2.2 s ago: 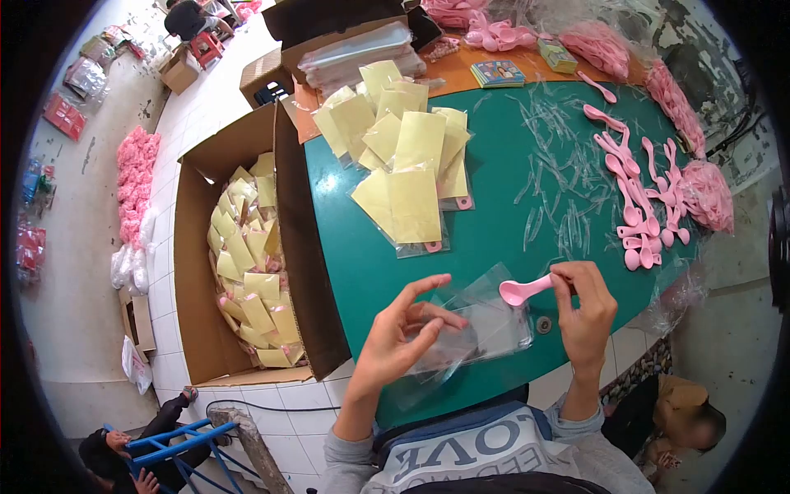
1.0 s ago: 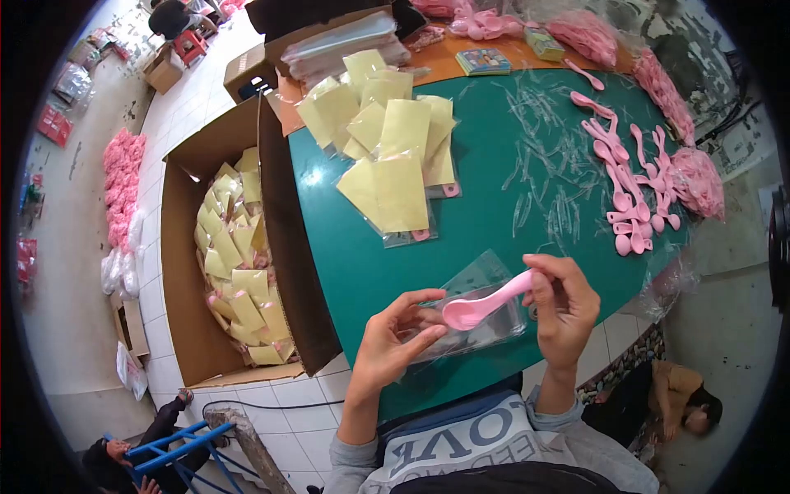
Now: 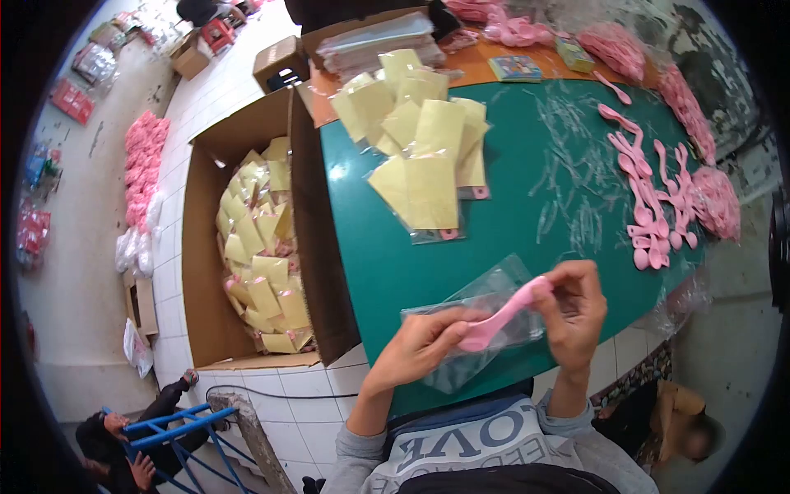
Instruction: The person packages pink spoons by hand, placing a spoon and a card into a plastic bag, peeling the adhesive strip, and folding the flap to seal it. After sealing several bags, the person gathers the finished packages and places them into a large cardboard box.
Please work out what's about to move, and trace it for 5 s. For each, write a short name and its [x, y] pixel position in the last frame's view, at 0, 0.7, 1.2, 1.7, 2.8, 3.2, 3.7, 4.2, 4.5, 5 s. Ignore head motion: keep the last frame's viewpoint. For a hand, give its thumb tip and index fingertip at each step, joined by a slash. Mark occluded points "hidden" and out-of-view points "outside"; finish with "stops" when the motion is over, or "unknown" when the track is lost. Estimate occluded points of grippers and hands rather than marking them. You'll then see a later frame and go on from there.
pink plastic spoon: [502, 317] [443, 327] [436, 327] [441, 329] [470, 334] [489, 350] [485, 347] [483, 341] [482, 338] [481, 333]
clear plastic bag: [475, 331] [457, 300] [448, 297] [458, 304] [488, 326] [485, 342] [493, 335] [474, 295] [475, 295] [466, 312]
picture card with yellow back: [516, 68] [516, 68] [516, 66] [551, 71] [511, 317] [488, 329] [479, 334] [473, 278] [473, 278] [464, 292]
left hand: [471, 327]/[480, 311] [451, 282]/[477, 282] [447, 281]/[470, 284] [459, 284]/[478, 283] [474, 317]/[482, 318] [479, 354]/[468, 275] [442, 337]/[419, 280] [450, 357]/[436, 309] [448, 361]/[441, 316] [443, 346]/[446, 313]
right hand: [532, 288]/[548, 272] [521, 135]/[500, 153] [522, 56]/[531, 59] [561, 55]/[564, 51] [538, 292]/[546, 278] [499, 335]/[513, 319] [511, 331]/[510, 314] [475, 370]/[475, 352] [468, 371]/[471, 358] [552, 401]/[549, 382]

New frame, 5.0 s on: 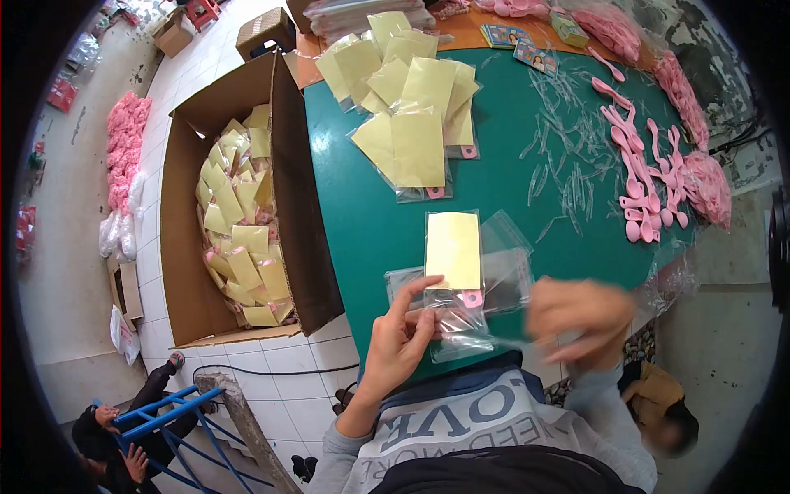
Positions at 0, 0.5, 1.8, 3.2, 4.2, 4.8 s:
pink plastic spoon: [470, 298] [474, 299] [468, 322] [440, 155] stops
clear plastic bag: [454, 274] [453, 278] [445, 282] [417, 119] stops
picture card with yellow back: [453, 251] [450, 254] [445, 275] [416, 115] stops
pink plastic spoon: [612, 94] [612, 94] [612, 94] [608, 89] [541, 245] [516, 265]
clear plastic bag: hidden hidden [492, 242] [492, 242] [456, 302] [481, 294]
left hand: [431, 310]/[434, 274] [428, 316]/[448, 310] [442, 334]/[435, 330] [465, 239]/[459, 209] [475, 282]/[468, 273] [492, 264]/[498, 245]
right hand: [550, 369]/[548, 348] [489, 328]/[489, 302] [478, 318]/[479, 317] [610, 87]/[609, 82] [558, 239]/[578, 205] [537, 247]/[558, 216]

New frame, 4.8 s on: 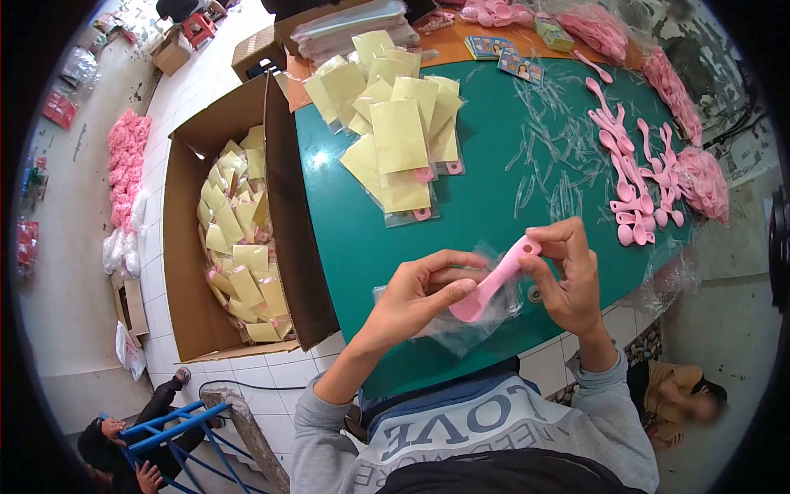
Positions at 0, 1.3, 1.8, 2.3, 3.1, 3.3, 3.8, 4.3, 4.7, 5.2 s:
pink plastic spoon: [496, 279] [434, 268] [450, 305] [475, 337] [458, 338] [446, 332] [455, 340] [462, 312] stops
clear plastic bag: [463, 309] [426, 282] [453, 303] [469, 321] [469, 325] [462, 316] [473, 328] [444, 287] stops
picture card with yellow back: [521, 68] [523, 44] [505, 260] [471, 306] [452, 314] [441, 303] [459, 318] [443, 267] stops
left hand: [473, 278]/[481, 260] [404, 271]/[439, 277] [443, 272]/[461, 277] [474, 320]/[450, 243] [430, 331]/[414, 274] [413, 313]/[409, 280] [434, 329]/[426, 288] [426, 348]/[412, 305] [425, 358]/[412, 316] [430, 346]/[415, 302]
right hand: [516, 261]/[537, 229] [541, 51]/[533, 40] [533, 243]/[527, 221] [470, 323]/[474, 304] [494, 325]/[498, 305] [501, 334]/[494, 299] [498, 319]/[493, 307] [468, 360]/[462, 339] [455, 365]/[456, 355] [449, 374]/[446, 363]

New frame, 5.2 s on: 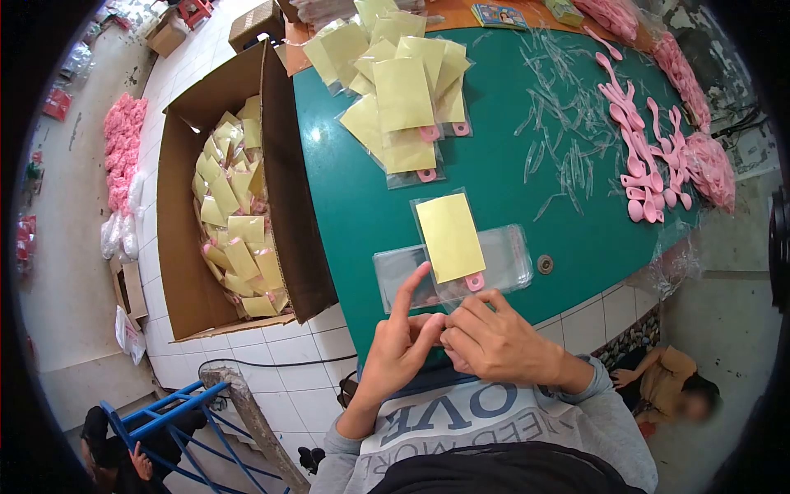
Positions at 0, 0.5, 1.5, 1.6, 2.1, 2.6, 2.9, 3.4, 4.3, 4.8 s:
pink plastic spoon: [474, 282] [474, 283] [464, 294] [461, 296] [476, 306] [484, 314] [482, 311] [481, 309] hidden hidden
clear plastic bag: [452, 252] [452, 255] [449, 271] [448, 272] [457, 282] [456, 273] [455, 272] [451, 272] hidden hidden
picture card with yellow back: [449, 237] [450, 239] [447, 246] [446, 248] [452, 258] [455, 267] [454, 266] [449, 265] hidden hidden
pile of yellow spoon packages: [391, 80] [391, 80] [391, 80] [391, 80] [391, 80] [391, 80] [391, 80] [391, 80] [371, 37] [364, 25]
left hand: [435, 317]/[419, 269] [427, 325]/[422, 285] [434, 308]/[445, 295] [430, 311]/[442, 297] [428, 328]/[436, 314] [448, 335]/[442, 328] [445, 325]/[433, 319] [444, 327]/[438, 283] [361, 25]/[319, 14] [353, 16]/[309, 12]
right hand: [454, 348]/[452, 335] [464, 340]/[465, 328] [634, 117]/[631, 110] [638, 132]/[631, 111] [481, 322]/[489, 313] [492, 313]/[493, 307] [492, 299]/[499, 296] [494, 301]/[487, 271] [372, 33]/outside [373, 15]/outside

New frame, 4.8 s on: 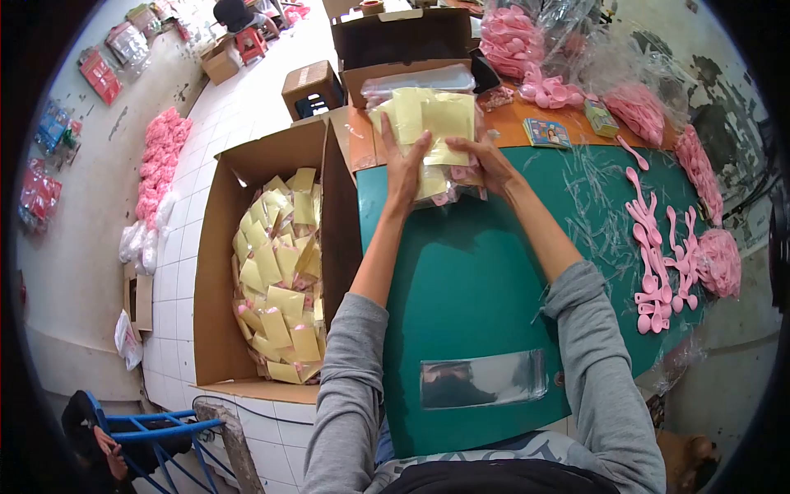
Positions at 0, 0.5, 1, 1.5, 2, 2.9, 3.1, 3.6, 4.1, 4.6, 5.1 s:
pile of yellow spoon packages: [432, 138] [465, 150] [178, 151] [288, 214] [295, 213] [294, 206] [294, 220] [283, 218] stops
bunch of loose pink spoons: hidden hidden hidden hidden hidden hidden hidden hidden hidden [648, 273] [592, 243]
left hand: [429, 136]/[383, 114] [468, 149]/[407, 101] [157, 162]/[167, 136] [275, 201]/[255, 190] [288, 195]/[265, 176] [310, 179]/[295, 166] [295, 216]/[284, 191] [315, 276]/[298, 245] [293, 320]/[285, 287] [306, 353]/[290, 313] [345, 348]/[314, 313]
right hand: [448, 142]/[460, 107] [490, 159]/[502, 115] [174, 166]/[229, 78] [323, 255]/[335, 227] [337, 242]/[341, 226] [350, 251]/[341, 245] [349, 251]/[340, 244] [352, 250]/[345, 247] [354, 255]/[337, 249] [645, 296]/[668, 266] [672, 205]/[672, 194]

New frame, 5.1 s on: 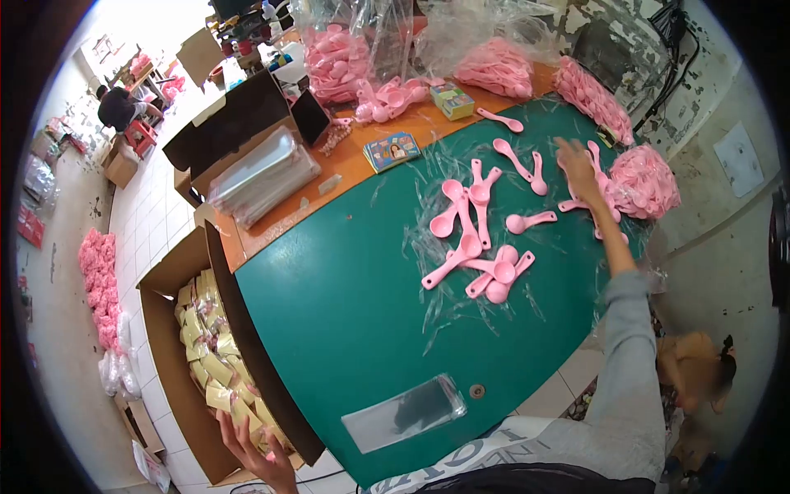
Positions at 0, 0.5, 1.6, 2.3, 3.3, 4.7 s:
small bunch of loose pink spoons: [592, 191] [522, 185] [506, 217] stops
pink plastic spoon: [452, 261] [452, 261] [452, 261] [453, 248] [426, 334] [336, 361]
clear plastic bag: [404, 414] [404, 414] [404, 414] [409, 411] [387, 397] [346, 327]
left hand: [268, 433]/[238, 415] [316, 442]/[292, 422] [324, 434]/[305, 420] [413, 397]/[408, 385] [379, 384]/[377, 365] [310, 328]/[337, 324]
right hand: [558, 159]/[556, 146] [528, 153]/[525, 147] [535, 153]/[536, 136] [444, 259]/[437, 251] [443, 327]/[450, 308] [405, 133]/[414, 125]

